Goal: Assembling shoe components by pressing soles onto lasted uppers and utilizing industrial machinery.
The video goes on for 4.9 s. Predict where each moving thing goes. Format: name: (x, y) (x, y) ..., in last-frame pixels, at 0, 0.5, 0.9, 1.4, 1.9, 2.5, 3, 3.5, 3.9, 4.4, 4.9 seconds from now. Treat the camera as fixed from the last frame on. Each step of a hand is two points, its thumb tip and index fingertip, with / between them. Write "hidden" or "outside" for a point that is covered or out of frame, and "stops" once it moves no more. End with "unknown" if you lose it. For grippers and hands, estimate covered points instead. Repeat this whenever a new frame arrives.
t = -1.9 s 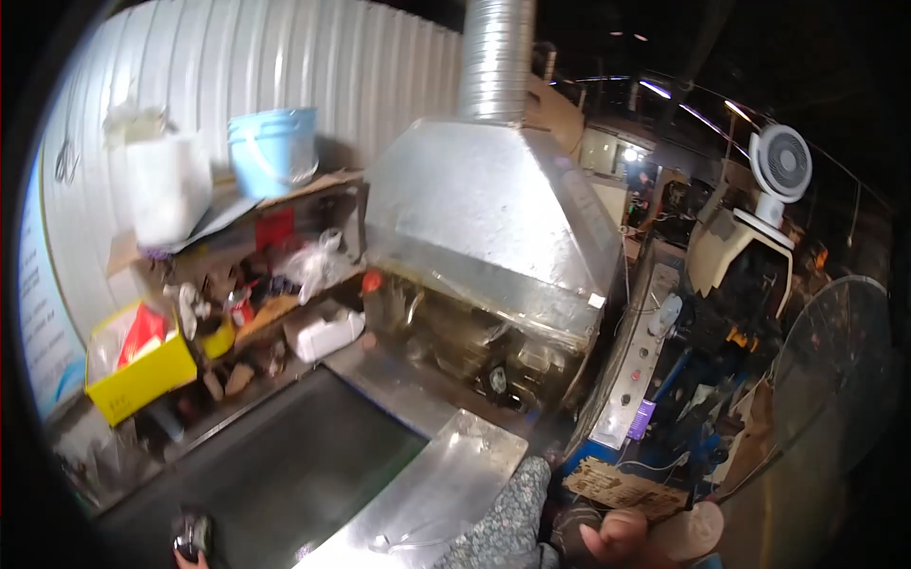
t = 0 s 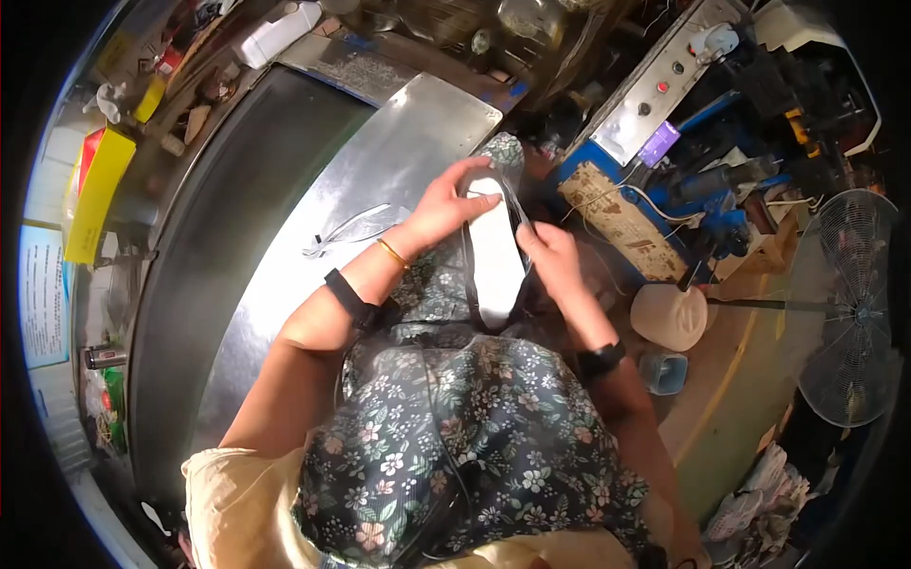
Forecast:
dark brown lasted shoe with white insole: (494, 249) (489, 257) (459, 248) (433, 244) (357, 265) (812, 189) (812, 179) (828, 193) (831, 167) (838, 164) (858, 184)
left hand: (497, 199)/(494, 169) (483, 200)/(478, 187) (429, 188)/(435, 206) (426, 221)/(416, 210) (353, 215)/(386, 201) (448, 269)/(450, 264) (441, 267)/(443, 260) (433, 267)/(433, 258) (439, 269)/(439, 255) (440, 266)/(440, 259) (462, 255)/(457, 256)
right hand: (526, 229)/(515, 242) (493, 232)/(505, 238) (469, 216)/(478, 202) (455, 221)/(470, 193) (418, 237)/(413, 202) (766, 223)/(795, 204) (776, 198)/(792, 178) (760, 188)/(783, 173) (775, 163)/(793, 149) (784, 158)/(802, 145) (688, 202)/(687, 210)

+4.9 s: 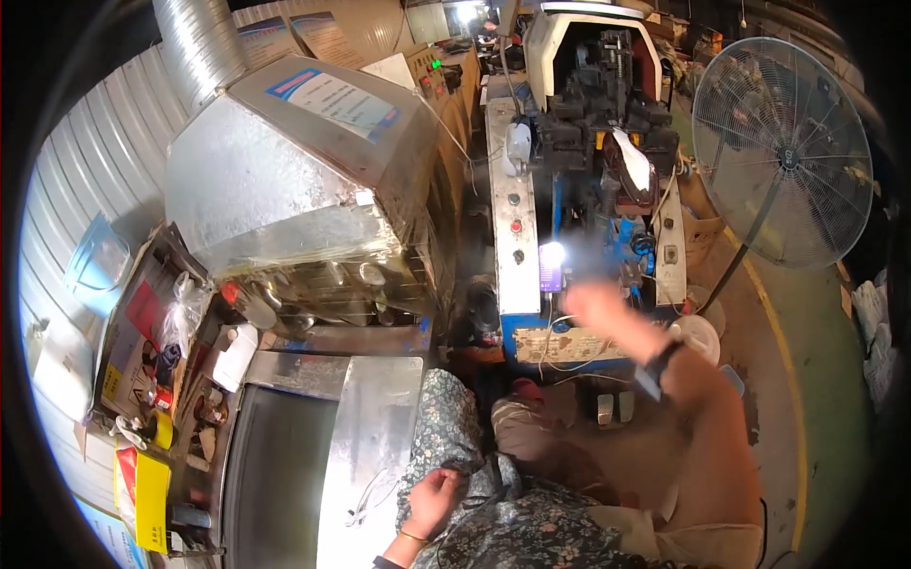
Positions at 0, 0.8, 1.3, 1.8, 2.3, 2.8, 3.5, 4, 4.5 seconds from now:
dark brown lasted shoe with white insole: (631, 164) (631, 164) (612, 144) (620, 159) (618, 197) (430, 481) (436, 474) (451, 478) (522, 469)
left hand: (451, 476)/(450, 478) (477, 475)/(474, 470) (464, 477)/(461, 473) (467, 479)/(466, 473) (470, 477)/(467, 467) (439, 453)/(417, 423) (456, 448)/(428, 424) (456, 450)/(429, 424) (495, 465)/(492, 438)
right hand: (569, 310)/(574, 314) (596, 249)/(614, 250) (600, 161)/(607, 137) (610, 187)/(619, 159) (615, 243)/(625, 205) (472, 450)/(461, 426) (443, 426)/(431, 414) (446, 439)/(433, 415) (554, 427)/(550, 427)

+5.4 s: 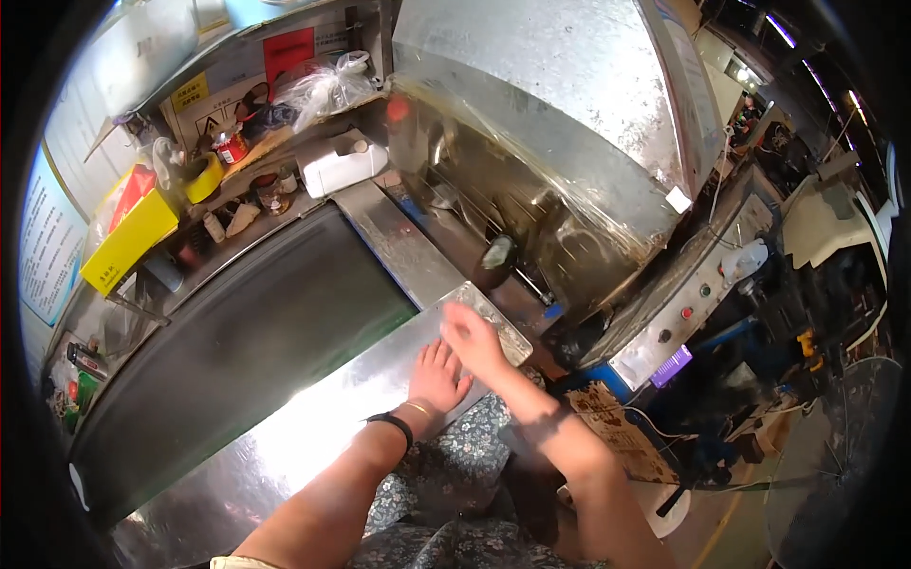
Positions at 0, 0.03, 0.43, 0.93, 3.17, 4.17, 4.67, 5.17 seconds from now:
left hand: (470, 377)/(458, 346) (469, 377)/(457, 346) (471, 365)/(459, 336) (428, 412)/(429, 391) unknown
right hand: (445, 327)/(448, 311) (448, 346)/(454, 336) (588, 486)/(587, 504) (535, 515)/(543, 524) (525, 505)/(531, 508) (529, 506)/(534, 510) (513, 344)/(530, 321) (511, 253)/(519, 254)

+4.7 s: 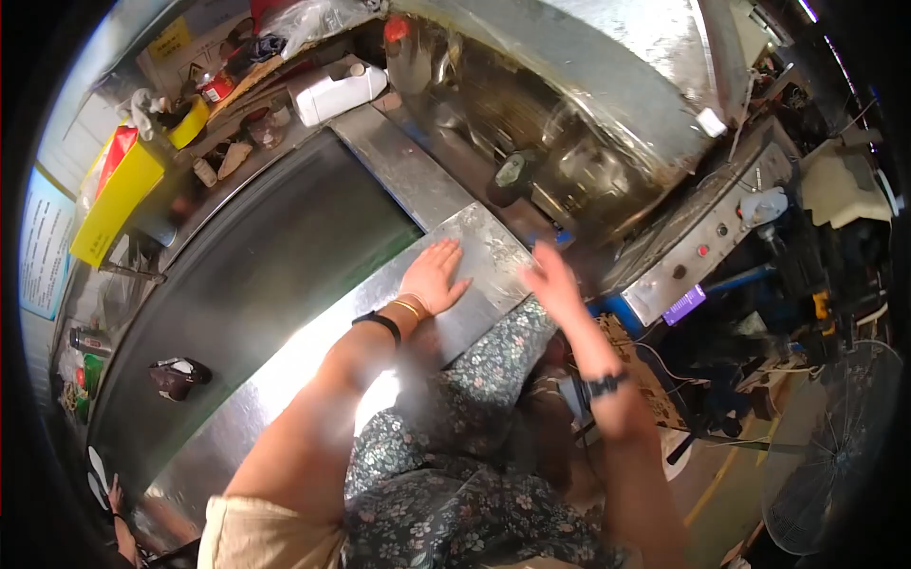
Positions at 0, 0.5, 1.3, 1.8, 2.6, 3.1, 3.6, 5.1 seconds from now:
dark brown lasted shoe with white insole: (510, 178) (514, 178) (466, 450) (450, 452) (501, 450) (501, 438) (495, 441) (491, 453)
metal lasting pliers: (360, 380) (360, 380) (360, 380) (355, 379) (590, 469) (537, 450) (517, 433) (520, 440)
left hand: (471, 280)/(464, 246) (470, 287)/(463, 251) (472, 416)/(464, 367) (428, 402)/(434, 378) (486, 373)/(497, 370) (491, 371)/(495, 366) (494, 373)/(498, 372) (491, 422)/(509, 373)
right hand: (524, 271)/(541, 247) (520, 175)/(528, 178) (480, 345)/(481, 325) (403, 366)/(400, 354) (553, 470)/(547, 460) (512, 451)/(497, 458) (481, 453)/(491, 453) (521, 442)/(525, 447)

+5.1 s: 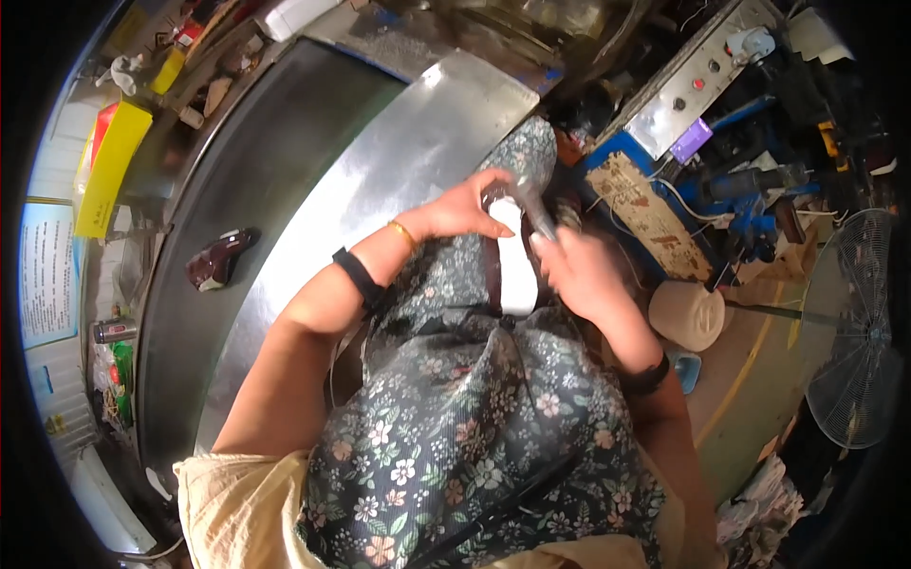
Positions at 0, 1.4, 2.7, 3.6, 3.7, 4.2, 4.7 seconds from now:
dark brown lasted shoe with white insole: (511, 253) (486, 256) hidden hidden hidden hidden hidden
dark brown lasted shoe with white insole: hidden hidden (519, 34) (495, 199) (508, 236) (535, 256) (504, 254)
dark brown lasted shoe with pale lining: (221, 260) (221, 260) (232, 232) (533, 31) stops
metal lasting pliers: (535, 211) (490, 128) (421, 137) stops
left hand: (508, 236)/(517, 184) (476, 248)/(481, 186) (246, 226)/(244, 239) (461, 273)/(436, 174) (474, 197)/(483, 163) (546, 209)/(545, 187) (503, 199)/(499, 175)
right hand: (541, 238)/(549, 253) (491, 164)/(506, 160) (502, 92)/(503, 80) (521, 143)/(530, 106) (504, 207)/(506, 167) (534, 241)/(543, 201) (529, 212)/(515, 237)

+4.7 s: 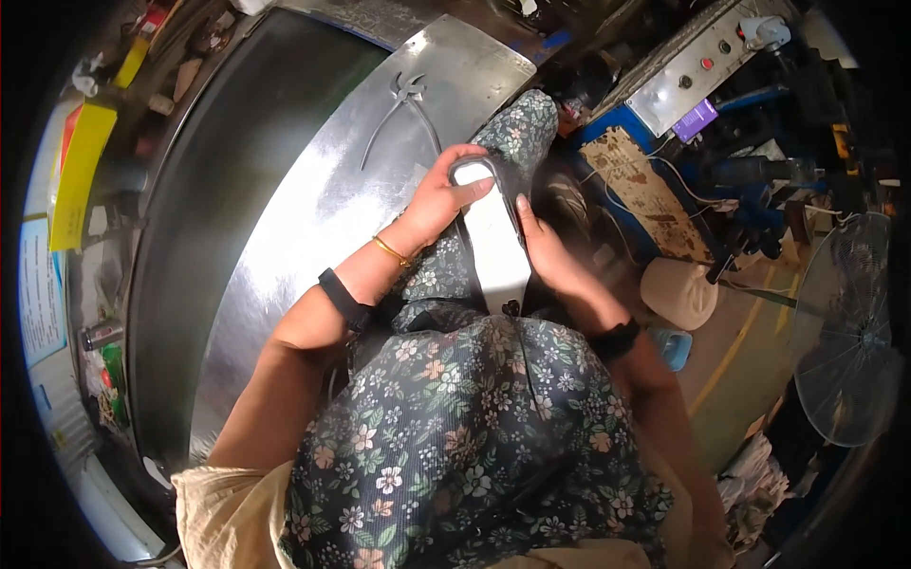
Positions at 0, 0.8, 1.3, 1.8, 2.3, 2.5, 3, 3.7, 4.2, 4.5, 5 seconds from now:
dark brown lasted shoe with white insole: (492, 235) (468, 205) (470, 202) (460, 212) (444, 186) (628, 137) (813, 182) (808, 163) (815, 143) (820, 143) (824, 144)
left hand: (493, 185)/(488, 157) (449, 140)/(442, 162) (438, 175)/(445, 173) (441, 134)/(454, 148) (377, 157)/(399, 152) (450, 217)/(464, 216) (437, 215)/(447, 211) (438, 209)/(447, 205) (432, 210)/(438, 207) (431, 203)/(439, 204) (435, 203)/(442, 203)
right hand: (522, 197)/(506, 222) (486, 187)/(504, 173) (493, 194)/(499, 176) (462, 120)/(476, 124) (488, 246)/(479, 177) (689, 218)/(700, 164) (821, 203)/(836, 185) (805, 187)/(826, 178) (815, 164)/(834, 154) (822, 163)/(841, 154) (826, 164)/(844, 156)

